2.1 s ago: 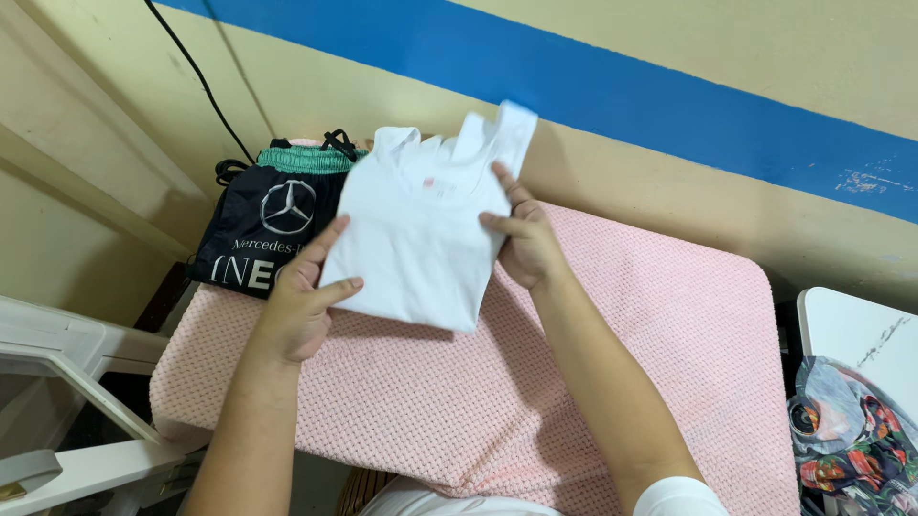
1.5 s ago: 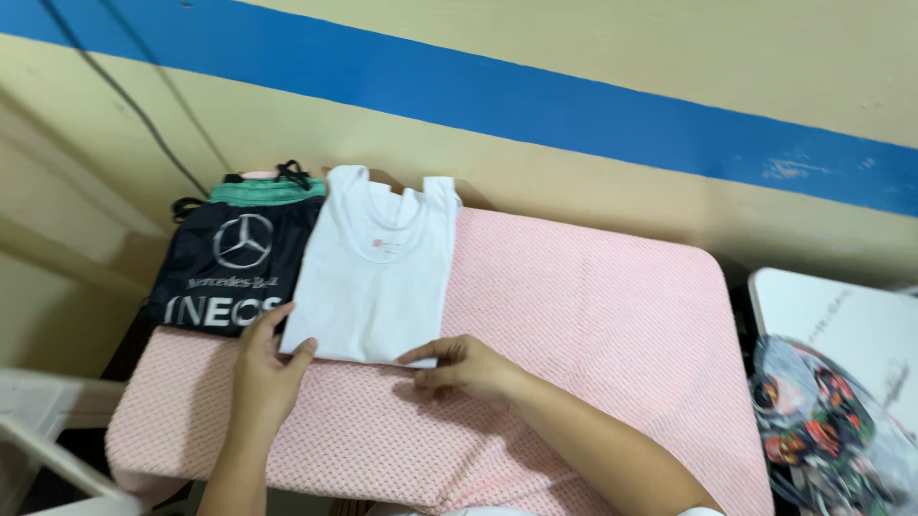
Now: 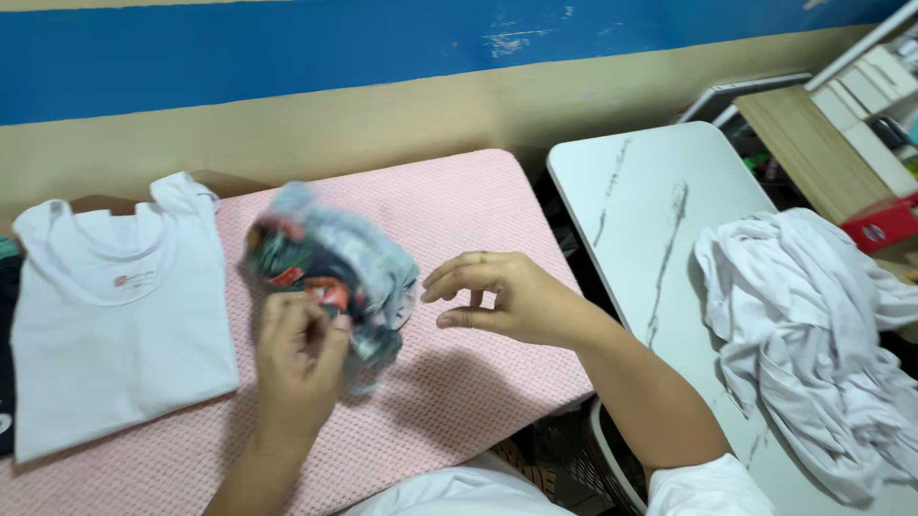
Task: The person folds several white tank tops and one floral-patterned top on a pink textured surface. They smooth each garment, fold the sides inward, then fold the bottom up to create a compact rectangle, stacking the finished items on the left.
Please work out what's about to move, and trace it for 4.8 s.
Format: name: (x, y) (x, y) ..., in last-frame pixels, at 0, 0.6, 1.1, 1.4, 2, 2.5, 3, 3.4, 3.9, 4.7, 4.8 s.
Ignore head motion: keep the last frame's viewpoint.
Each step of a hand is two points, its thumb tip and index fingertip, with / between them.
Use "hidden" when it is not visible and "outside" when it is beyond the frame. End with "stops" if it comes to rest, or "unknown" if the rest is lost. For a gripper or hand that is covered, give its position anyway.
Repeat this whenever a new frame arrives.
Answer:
floral-patterned top: (337, 284) (301, 300) (372, 328) (339, 333) (267, 198) (379, 167) (481, 220) (481, 273) (472, 258) (501, 195) (525, 179)
left hand: (348, 320)/(333, 316) (369, 314)/(359, 318) (383, 299)/(388, 280) (267, 272)/(313, 200) (40, 122)/(175, 11) (25, 133)/(104, 90) (384, 311)/(399, 297) (444, 347)/(440, 343) (397, 258)/(388, 270) (334, 156)/(321, 76) (303, 132)/(275, 32)
right hand: (452, 311)/(442, 290) (385, 329)/(378, 287) (448, 252)/(418, 238) (430, 277)/(407, 280) (408, 251)/(387, 227) outside outside (690, 132)/(685, 122) (694, 197)/(703, 199) (789, 157)/(850, 75) (891, 135)/outside

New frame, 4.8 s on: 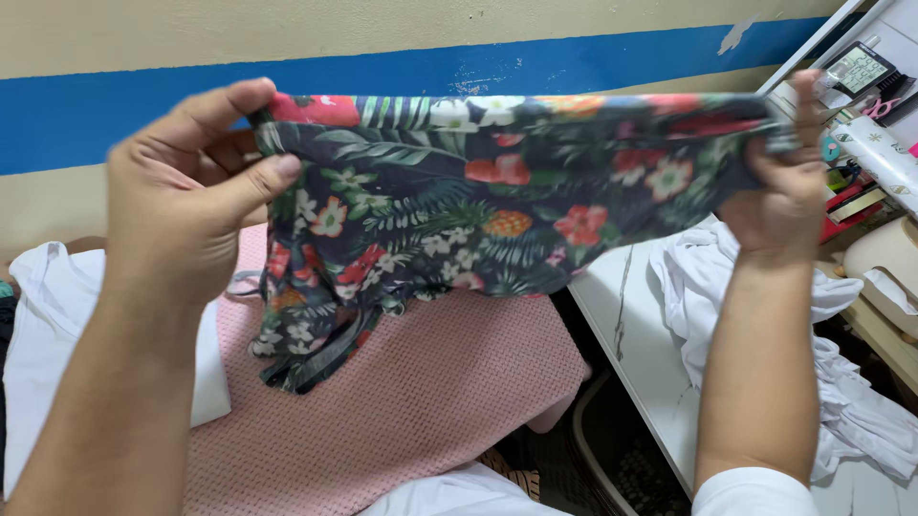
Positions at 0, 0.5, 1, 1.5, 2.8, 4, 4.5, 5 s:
floral-patterned top: (473, 201) (468, 236) (600, 235) (520, 306) (491, 296) (480, 292) (494, 297) (438, 318)
left hand: (288, 166)/(267, 95) (163, 132)/(148, 68) (308, 159)/(298, 117) (402, 208)/(401, 205) (329, 429)/(321, 417) (360, 475)/(384, 445) (424, 364)/(406, 316) (215, 359)/(219, 361)
right hand: (747, 146)/(806, 83) (878, 174)/(881, 155) (882, 80)/outside (615, 156)/(631, 138) (377, 300)/(372, 261) (426, 304)/(417, 301) (424, 293)/(424, 293) (391, 287)/(385, 250)

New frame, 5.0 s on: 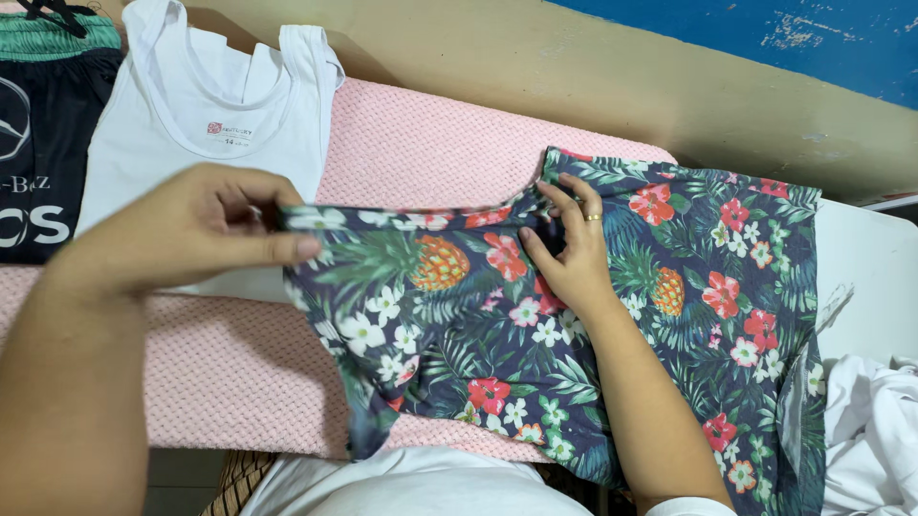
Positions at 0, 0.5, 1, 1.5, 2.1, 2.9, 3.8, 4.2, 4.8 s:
floral-patterned top: (574, 322) (564, 317) (560, 299) (548, 292) (543, 310) (562, 305) (579, 291) (575, 281) (577, 276)
left hand: (317, 252)/(318, 246) (326, 203)/(320, 162) (318, 139)/(307, 92) (347, 409)/(312, 335) (267, 352)/(287, 318) (486, 442)/(493, 412) (552, 347)/(554, 331) (515, 399)/(527, 353) (521, 359)/(534, 327)
right hand: (522, 233)/(542, 188) (561, 179)/(568, 161) (567, 120)/(577, 116) (447, 345)/(448, 297) (429, 389)/(393, 346) outside (776, 513)/outside outside (894, 498)/outside

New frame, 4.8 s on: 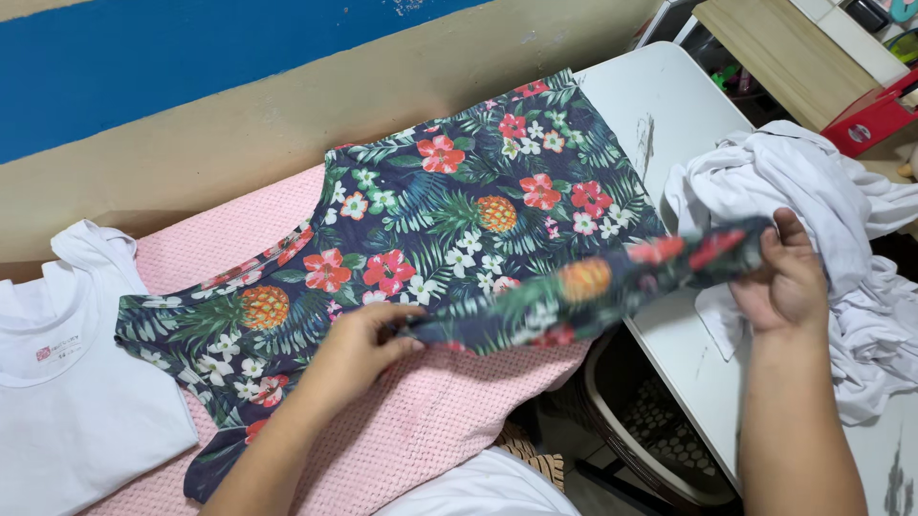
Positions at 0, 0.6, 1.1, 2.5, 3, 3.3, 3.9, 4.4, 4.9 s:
floral-patterned top: (423, 251) (414, 255) (439, 282) (416, 272) (419, 267) (418, 268) (432, 287) (436, 300) (454, 293)
left hand: (415, 343)/(415, 312) (467, 348)/(450, 318) (477, 481)/(483, 458) (410, 417)/(402, 327) (377, 252)/(363, 219) (357, 162)/(342, 135) (382, 239)/(378, 228) (433, 331)/(428, 311) (351, 376)/(340, 349)
right hand: (759, 242)/(769, 213) (655, 254)/(666, 227) (847, 333)/(871, 307) (657, 214)/(638, 189) (605, 136)/(596, 125) (591, 102)/(577, 81) (647, 120)/(643, 112) (669, 163)/(668, 171) (626, 178)/(649, 173)

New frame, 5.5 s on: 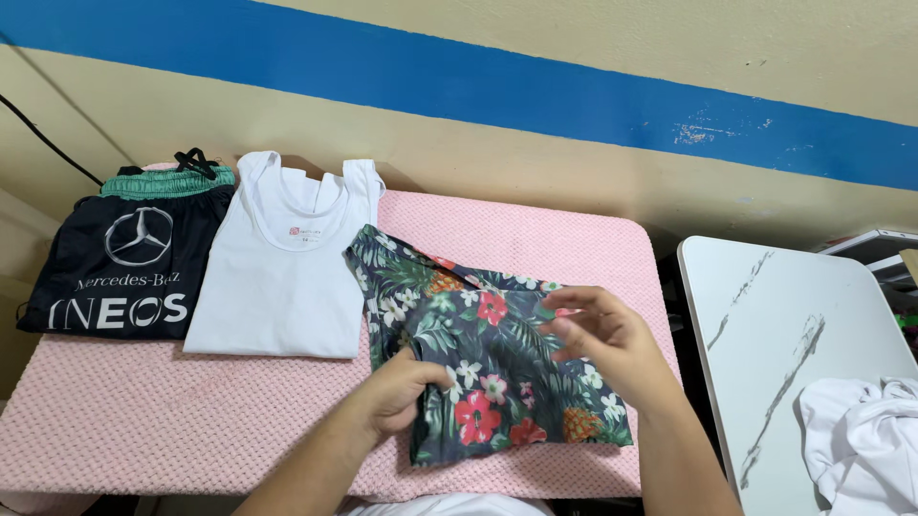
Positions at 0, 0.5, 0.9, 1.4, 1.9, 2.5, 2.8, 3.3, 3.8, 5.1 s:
floral-patterned top: (488, 358) (476, 340) (533, 338) (530, 332) (514, 341) (468, 345) (463, 332) (352, 366) (283, 312) (305, 271)
left hand: (453, 374)/(467, 347) (396, 353)/(368, 269) (438, 371)/(440, 297) (435, 406)/(446, 389) (463, 368)/(474, 348) (416, 342)/(386, 285) (443, 361)/(433, 323) (327, 375)/(374, 352) (298, 335)/(314, 291) (288, 338)/(284, 319)
right hand: (555, 324)/(551, 296) (578, 355)/(591, 355) (660, 323)/(674, 307) (659, 391)/(662, 355) (621, 378)/(623, 322) (518, 357)/(528, 327) (490, 358)/(498, 330) (392, 367)/(388, 349) (404, 296)/(370, 291) (362, 193)/(352, 170)

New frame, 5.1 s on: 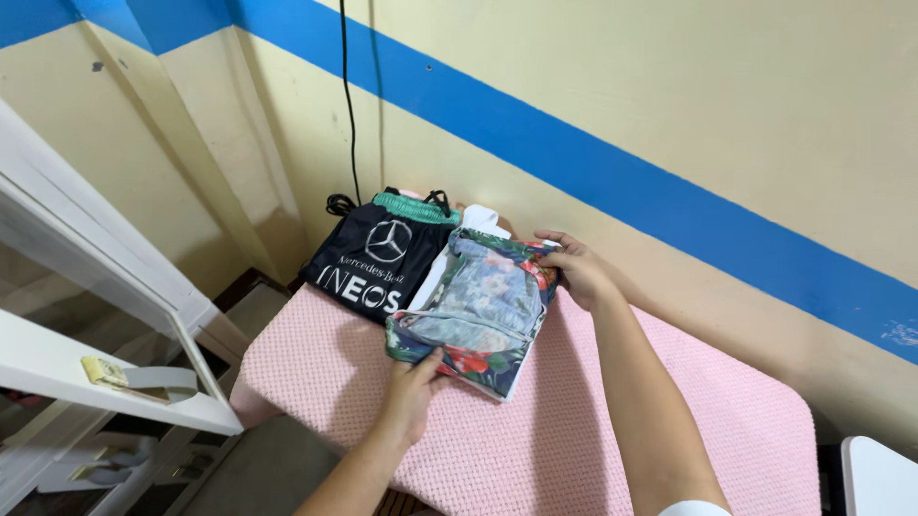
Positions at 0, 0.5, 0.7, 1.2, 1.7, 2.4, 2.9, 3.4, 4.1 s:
white tank top: (480, 222) (480, 222) (480, 222) (480, 222) (480, 222) (480, 222) (480, 222) (479, 211) (477, 426)
floral-patterned top: (476, 308) (532, 324) (532, 324) (532, 324) (532, 324) (532, 324) (486, 290) (488, 293) (447, 346)
left hand: (439, 355)/(438, 338) (486, 161)/(437, 46) unknown
right hand: (540, 265)/(536, 243) (692, 142)/(715, 84) outside unknown

